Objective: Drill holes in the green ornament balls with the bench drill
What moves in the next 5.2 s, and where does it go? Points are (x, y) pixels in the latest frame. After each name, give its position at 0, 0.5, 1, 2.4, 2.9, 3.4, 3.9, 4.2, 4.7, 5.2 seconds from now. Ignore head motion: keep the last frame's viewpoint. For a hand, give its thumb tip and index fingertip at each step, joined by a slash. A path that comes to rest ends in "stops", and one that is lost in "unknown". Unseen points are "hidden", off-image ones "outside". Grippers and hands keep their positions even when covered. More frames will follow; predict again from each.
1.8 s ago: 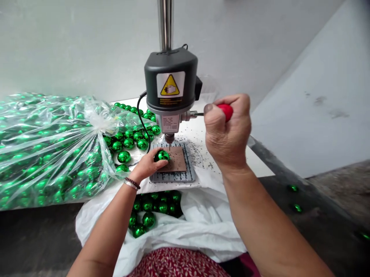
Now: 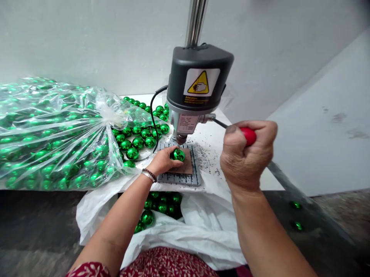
drill feed lever with red knob: (247, 136) (249, 132) (258, 99) (253, 109) (253, 111) (253, 116) (250, 132) (256, 118) (255, 122) (252, 126)
shiny green ornament ball: (178, 156) (178, 155) (171, 226) hidden hidden hidden hidden hidden hidden hidden
shiny green ornament ball: hidden hidden hidden (168, 151) (176, 155) (177, 157) stops
left hand: (182, 163)/(180, 149) (182, 164)/(180, 154) (160, 164)/(159, 156) (173, 157)/(169, 145) (177, 163)/(177, 147) (182, 161)/(180, 150) (181, 163)/(179, 152) stops
right hand: (232, 127)/(236, 129) (233, 125)/(234, 128) (232, 96)/(241, 99) (236, 97)/(240, 106) (239, 103)/(238, 107) (237, 106)/(239, 113) (233, 122)/(239, 127) (239, 110)/(243, 114) (237, 114)/(241, 117) (235, 119)/(239, 121)

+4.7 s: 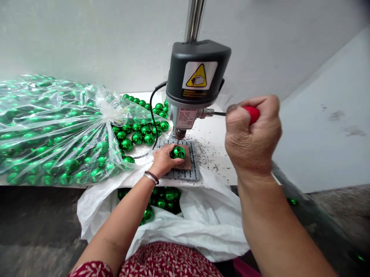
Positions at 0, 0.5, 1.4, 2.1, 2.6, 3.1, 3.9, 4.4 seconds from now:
drill feed lever with red knob: (251, 115) (248, 119) (245, 126) (249, 119) (247, 119) (247, 111) (250, 112) (245, 125)
shiny green ornament ball: (178, 153) (178, 154) (177, 154) (161, 155) (168, 152) (173, 151) (177, 152) (177, 152)
left hand: (182, 161)/(180, 148) (183, 160)/(180, 149) (181, 161)/(179, 149) (162, 153)/(163, 151) (172, 153)/(171, 148) (179, 154)/(174, 146) (182, 157)/(176, 144) (182, 157)/(176, 145)
right hand: (234, 108)/(238, 111) (232, 112)/(236, 115) (228, 119)/(235, 121) (231, 113)/(236, 114) (232, 110)/(234, 115) (233, 100)/(235, 106) (231, 103)/(238, 108) (229, 118)/(233, 121)

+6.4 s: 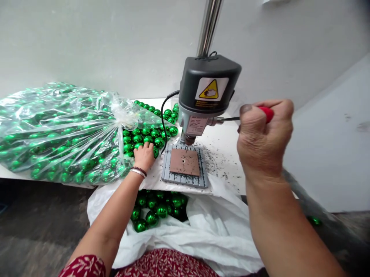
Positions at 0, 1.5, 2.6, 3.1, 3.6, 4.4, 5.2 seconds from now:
drill feed lever with red knob: (265, 115) (266, 100) (249, 146) (246, 150) (268, 102) (267, 108) (266, 108)
shiny green ornament ball: (153, 152) (183, 156) (185, 158) (185, 158) (179, 182) hidden hidden
shiny green ornament ball: hidden hidden hidden hidden hidden (159, 146) (182, 156)
left hand: (152, 157)/(154, 147) (188, 161)/(183, 150) (189, 163)/(184, 152) (190, 164)/(185, 154) (173, 168)/(172, 157) (161, 148)/(159, 141) (186, 161)/(181, 151)
right hand: (244, 108)/(249, 111) (250, 86)/(252, 101) (237, 136)/(239, 139) (235, 139)/(237, 139) (245, 96)/(250, 102) (243, 101)/(253, 108) (248, 96)/(252, 106)

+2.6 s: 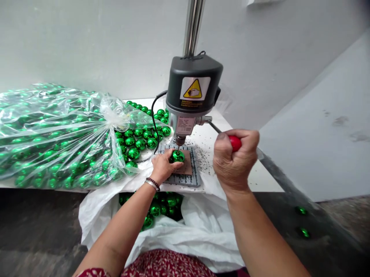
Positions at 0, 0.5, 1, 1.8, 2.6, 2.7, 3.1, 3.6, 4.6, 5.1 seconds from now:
drill feed lever with red knob: (234, 143) (231, 147) (249, 100) (248, 106) (247, 106) (247, 106) (247, 110) (242, 128) (248, 101) (247, 100)
shiny green ornament ball: (177, 158) (177, 157) (171, 181) hidden hidden hidden hidden hidden hidden hidden
shiny green ornament ball: hidden hidden hidden (151, 146) (172, 155) (174, 157) (175, 158) (176, 158) (171, 154) (170, 153)
left hand: (181, 162)/(176, 152) (182, 163)/(177, 153) (165, 168)/(164, 157) (153, 149)/(151, 141) (178, 161)/(174, 150) (179, 163)/(176, 150) (180, 165)/(177, 151) (181, 164)/(178, 153) (178, 156)/(176, 153) (178, 155)/(175, 153)
right hand: (222, 134)/(224, 137) (221, 137)/(223, 137) (229, 95)/(233, 100) (226, 99)/(236, 106) (230, 95)/(234, 104) (229, 95)/(234, 104) (229, 101)/(235, 108) (226, 121)/(233, 125) (228, 93)/(246, 102) (229, 92)/(248, 102)

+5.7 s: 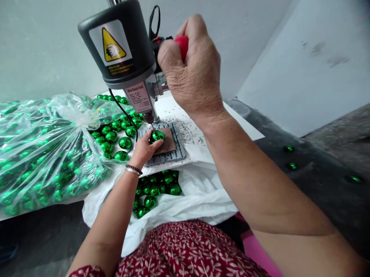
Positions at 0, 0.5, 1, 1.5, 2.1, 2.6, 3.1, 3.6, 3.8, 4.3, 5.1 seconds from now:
drill feed lever with red knob: (181, 47) (184, 70) (188, 87) (186, 103) (186, 94) (184, 46) (185, 55) (185, 59) (184, 59) (182, 61) (173, 24)
shiny green ornament ball: (157, 138) (158, 138) (161, 138) (162, 138) (161, 139) (147, 151) (161, 186) hidden hidden hidden hidden
shiny green ornament ball: (121, 157) (121, 157) (121, 157) (121, 157) (121, 157) (121, 157) (122, 151) (123, 143) (134, 144) (145, 141) (152, 138)
left hand: (162, 141)/(155, 130) (163, 141)/(156, 131) (162, 142)/(158, 131) (163, 143)/(158, 133) (163, 142)/(160, 135) (141, 149)/(142, 155) (121, 152)/(120, 152) (122, 140)/(125, 137) (131, 141)/(133, 137) (150, 144)/(145, 133) (157, 135)/(153, 132)
right hand: (159, 45)/(181, 48) (167, 65)/(177, 70) (171, 82)/(179, 86) (172, 97)/(179, 100) (169, 87)/(177, 91) (165, 46)/(176, 54) (165, 53)/(175, 59) (163, 53)/(174, 61) (162, 56)/(174, 62) (161, 49)/(170, 62) (151, 8)/(169, 29)

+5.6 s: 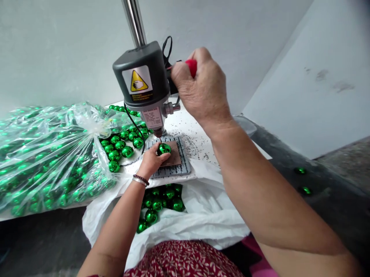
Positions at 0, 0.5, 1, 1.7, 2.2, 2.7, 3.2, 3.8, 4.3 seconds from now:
drill feed lever with red knob: (191, 68) (196, 108) (194, 129) (196, 81) (198, 83) (194, 82) (191, 69) (193, 69) (198, 87)
shiny green ornament ball: (164, 150) (163, 151) (162, 152) (155, 176) hidden hidden hidden hidden hidden
shiny green ornament ball: hidden hidden hidden (124, 155) (131, 153) (155, 154) (159, 151) (161, 150) (163, 151)
left hand: (170, 154)/(163, 144) (169, 154)/(163, 143) (168, 155)/(166, 148) (150, 166)/(148, 157) (136, 157)/(133, 146) (159, 156)/(157, 147) (161, 157)/(160, 146) (167, 155)/(164, 144) (169, 156)/(166, 146)
right hand: (174, 61)/(189, 72) (182, 103)/(190, 107) (184, 126)/(187, 127) (180, 80)/(187, 85) (180, 82)/(186, 86) (175, 78)/(186, 82) (173, 64)/(189, 73) (175, 68)/(188, 74) (180, 85)/(189, 88)

